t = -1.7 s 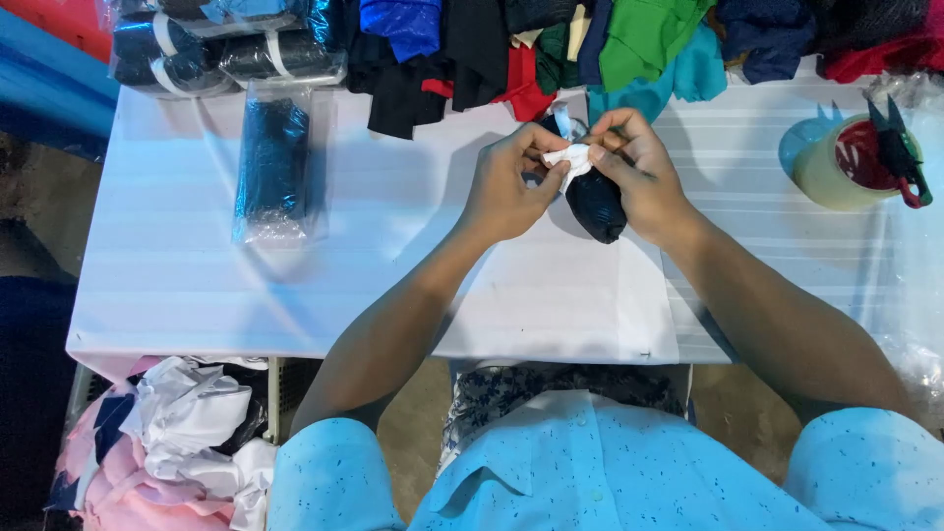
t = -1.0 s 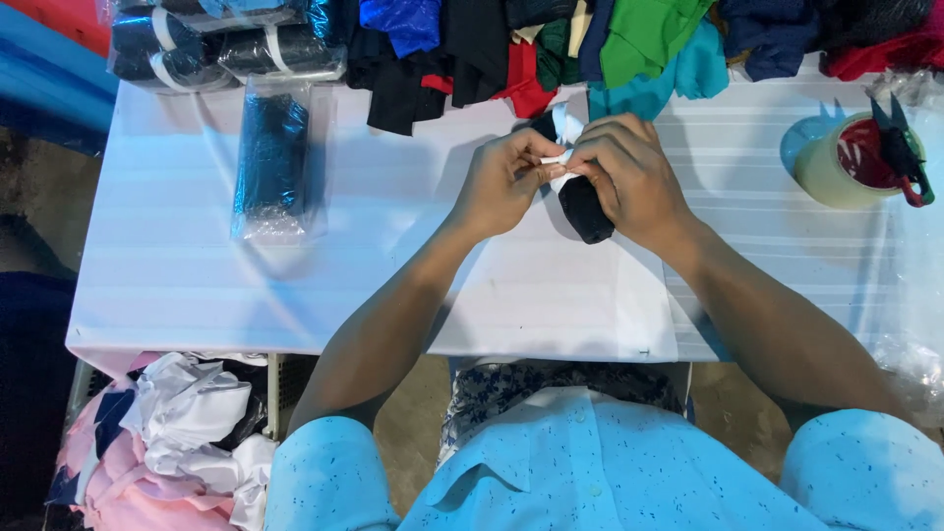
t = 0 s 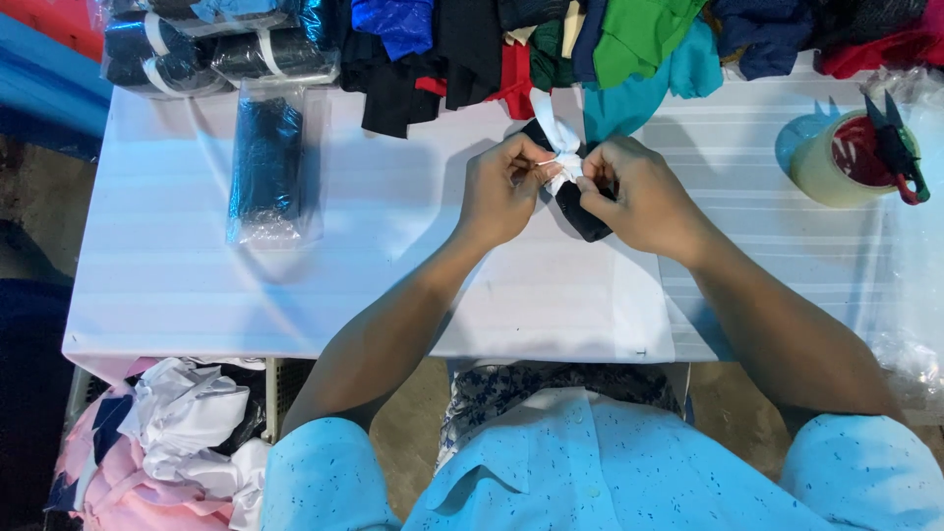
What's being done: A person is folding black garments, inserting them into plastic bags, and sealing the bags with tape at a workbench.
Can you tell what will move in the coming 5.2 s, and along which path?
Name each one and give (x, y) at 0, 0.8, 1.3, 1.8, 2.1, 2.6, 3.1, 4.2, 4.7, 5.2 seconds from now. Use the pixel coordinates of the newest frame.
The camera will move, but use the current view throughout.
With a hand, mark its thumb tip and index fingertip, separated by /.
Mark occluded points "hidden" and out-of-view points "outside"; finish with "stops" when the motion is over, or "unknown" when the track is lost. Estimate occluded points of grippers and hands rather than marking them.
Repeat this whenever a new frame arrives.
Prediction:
black garment roll tied with white ribbon: (569, 180) (565, 174) (565, 176) (561, 171) (553, 159) (565, 166) (572, 172) (576, 169) (577, 170) (564, 156)
left hand: (555, 162)/(550, 160) (548, 154)/(539, 158) (543, 148)/(540, 154) (525, 134)/(523, 138) (528, 125)/(515, 135) (523, 133)/(535, 119) (488, 129)/(517, 145) (520, 123)/(525, 148) (558, 161)/(555, 158) (517, 136)/(521, 111)
right hand: (586, 181)/(590, 183) (587, 187)/(586, 154) (583, 188)/(595, 202) (594, 194)/(614, 210) (593, 168)/(599, 166) (610, 148)/(585, 135) (632, 113)/(626, 104) (635, 108)/(632, 105) (587, 156)/(600, 150) (575, 186)/(609, 95)

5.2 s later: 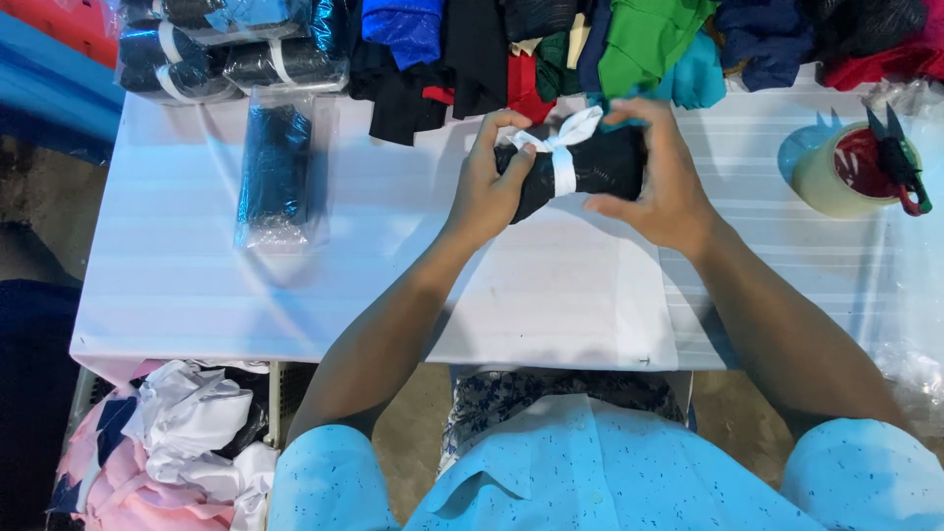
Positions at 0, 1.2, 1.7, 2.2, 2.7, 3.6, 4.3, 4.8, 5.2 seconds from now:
black garment roll tied with white ribbon: (569, 165) (562, 181) (562, 184) (555, 185) (550, 188) (595, 159) stops
clear plastic bag containing folded black garment: (275, 171) (275, 171) (275, 171) (275, 171) (275, 171) (421, 209) (470, 178) (444, 207) (424, 199)
left hand: (523, 145)/(527, 121) (545, 175)/(558, 155) (546, 207)/(555, 156) (509, 195)/(547, 153) (302, 215)/(236, 155) (441, 254)/(401, 226) (457, 196)/(437, 137) (421, 199)/(383, 144) (475, 246)/(477, 194)
right hand: (580, 195)/(614, 107) (572, 210)/(574, 133) (576, 209)/(569, 153) (563, 200)/(554, 159) (562, 204)/(550, 167) (590, 183)/(557, 143) (515, 226)/(502, 191) (506, 253)/(485, 224) (515, 252)/(494, 220)

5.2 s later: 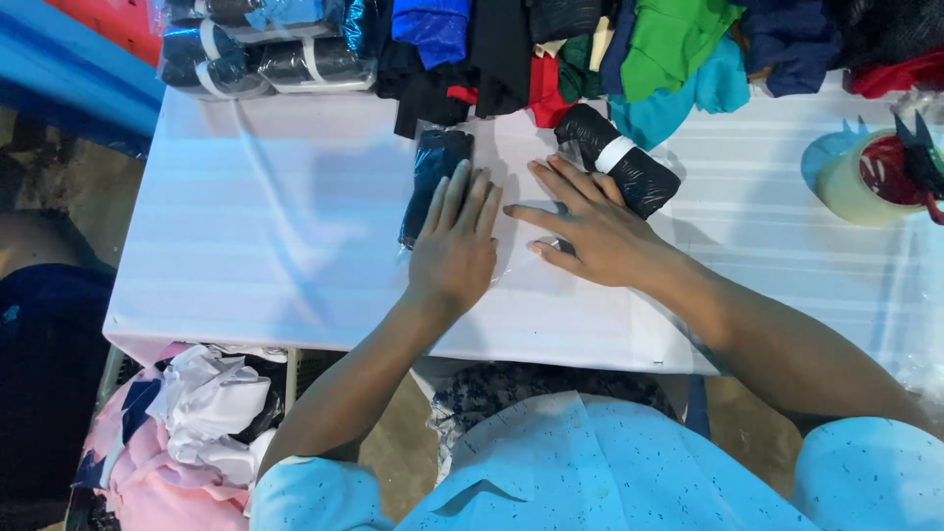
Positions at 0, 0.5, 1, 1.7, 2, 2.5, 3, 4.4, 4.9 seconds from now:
clear plastic bag containing folded black garment: (447, 192) (419, 192) (450, 193) (460, 182) (462, 180) (452, 187) (474, 198) (473, 203) (496, 209)
left hand: (495, 240)/(499, 189) (363, 207)/(368, 163) (554, 246)/(541, 166) (563, 198)/(583, 163) (559, 177)/(575, 137) (551, 174)/(570, 144) (384, 130)/(358, 132) (414, 163)/(414, 117) (416, 174)/(415, 126)
right hand: (534, 246)/(514, 214) (537, 245)/(514, 212) (546, 231)/(529, 177) (628, 132)/(626, 121) (607, 158)/(590, 165) (561, 214)/(559, 214) (510, 253)/(492, 232) (443, 244)/(448, 212) (466, 251)/(449, 188)

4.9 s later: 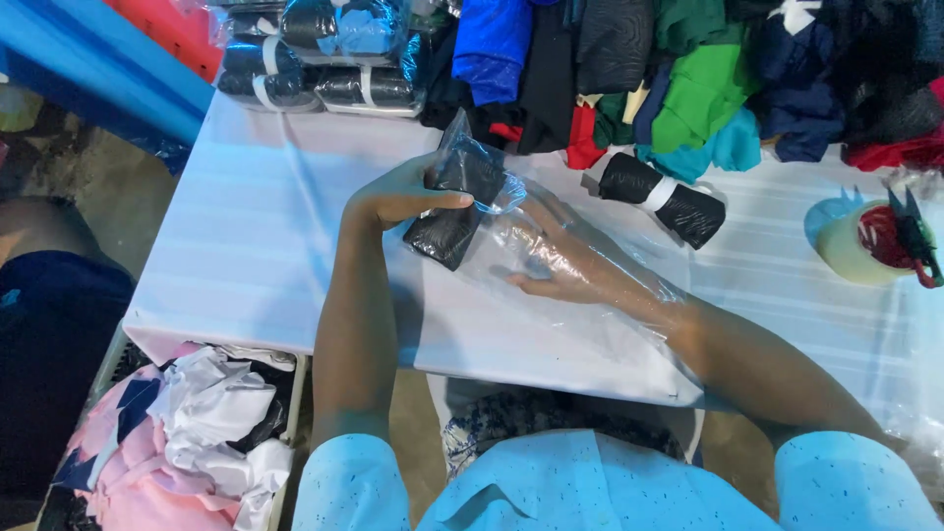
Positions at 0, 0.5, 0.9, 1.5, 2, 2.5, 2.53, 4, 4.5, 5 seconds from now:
black garment roll tied with white ribbon: (661, 198) (661, 198) (661, 198) (661, 198) (660, 188) (730, 148) (732, 146) (600, 225) (579, 248) (578, 232)
clear plastic bag containing folded black garment: (534, 239) (553, 240) (541, 233) (539, 205) (514, 157) (515, 174) (515, 173) (532, 202) (577, 244) (590, 243)
left hand: (466, 201)/(463, 157) (505, 206)/(509, 164) (492, 201)/(492, 169) (468, 172)/(469, 154) (413, 143)/(420, 129) (413, 142)/(430, 154) (413, 141)/(430, 154) (453, 155)/(462, 141) (518, 186)/(522, 173) (528, 192)/(532, 174)
right hand: (506, 275)/(495, 216) (511, 291)/(497, 236) (520, 296)/(495, 223) (581, 288)/(562, 207) (660, 202)/(666, 162) (707, 177)/(747, 133) (709, 176)/(749, 134) (611, 234)/(596, 219) (613, 235)/(581, 237) (582, 255)/(593, 228)

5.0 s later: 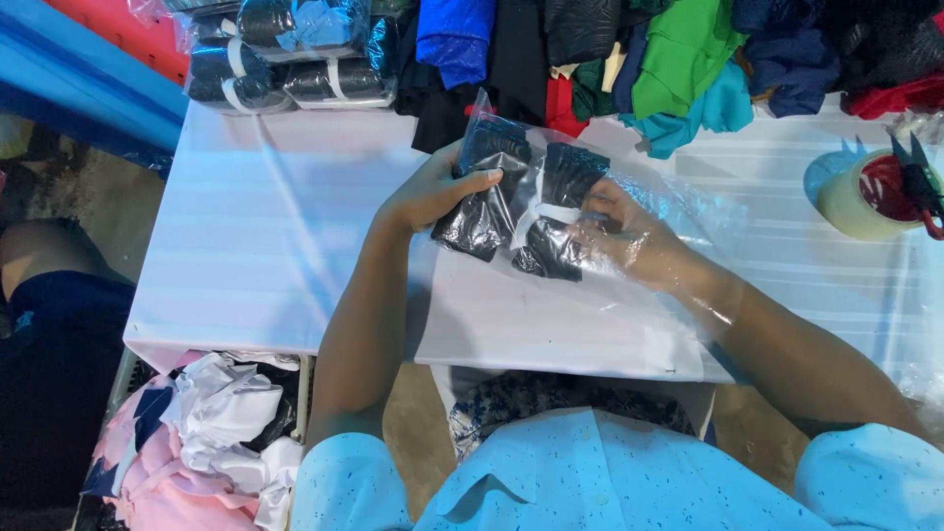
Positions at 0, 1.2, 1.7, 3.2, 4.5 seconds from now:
black garment roll tied with white ribbon: (559, 211) (547, 204) (560, 166) (500, 165) (569, 153)
clear plastic bag containing folded black garment: (572, 221) (588, 219) (635, 185) (604, 173) (569, 91)
left hand: (501, 174)/(507, 155) (539, 204)/(529, 152) (542, 179)/(472, 76) (497, 186)/(510, 135) (573, 178)/(528, 118)
right hand: (565, 235)/(576, 206) (550, 251)/(565, 227) (582, 207)/(585, 176) (598, 172)/(544, 128) (610, 170)/(614, 139)

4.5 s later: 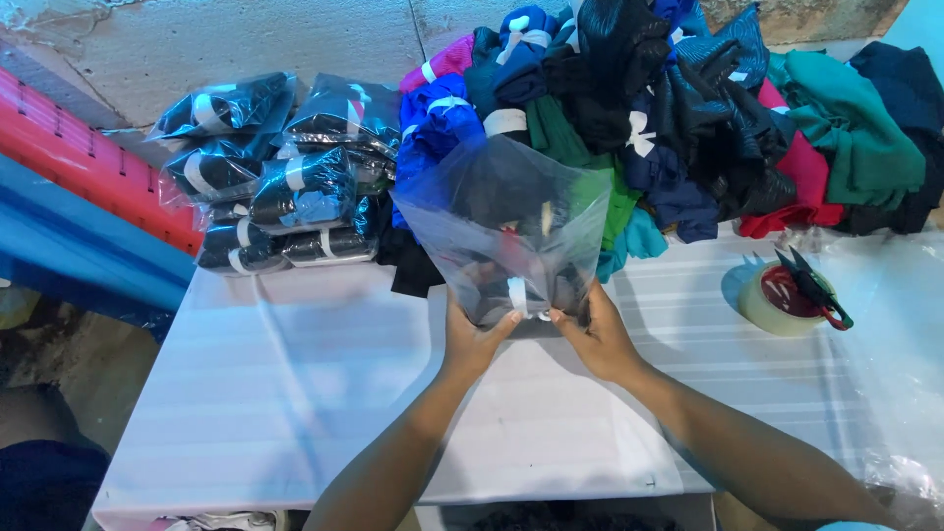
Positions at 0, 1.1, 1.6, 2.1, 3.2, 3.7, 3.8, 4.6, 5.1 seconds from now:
black garment roll tied with white ribbon: (519, 289) (527, 303) (528, 313) (525, 302) (516, 298) (497, 292) stops
clear plastic bag containing folded black garment: (512, 243) (527, 238) (528, 240) (515, 245) (515, 257) (490, 259) stops
left hand: (524, 309)/(484, 265) (491, 284)/(488, 287) (494, 281)/(496, 301) (477, 281)/(479, 286) (465, 280)/(475, 285) (443, 273)/(452, 271) (441, 273)/(450, 271) (439, 278)/(448, 273) (444, 291)/(452, 276)
right hand: (554, 300)/(553, 276) (569, 276)/(563, 277) (584, 278)/(584, 297) (652, 271)/(607, 243) (589, 325)/(587, 317) (575, 320)/(568, 323) (577, 319)/(572, 319) (568, 330)/(566, 329) (549, 365)/(562, 324)

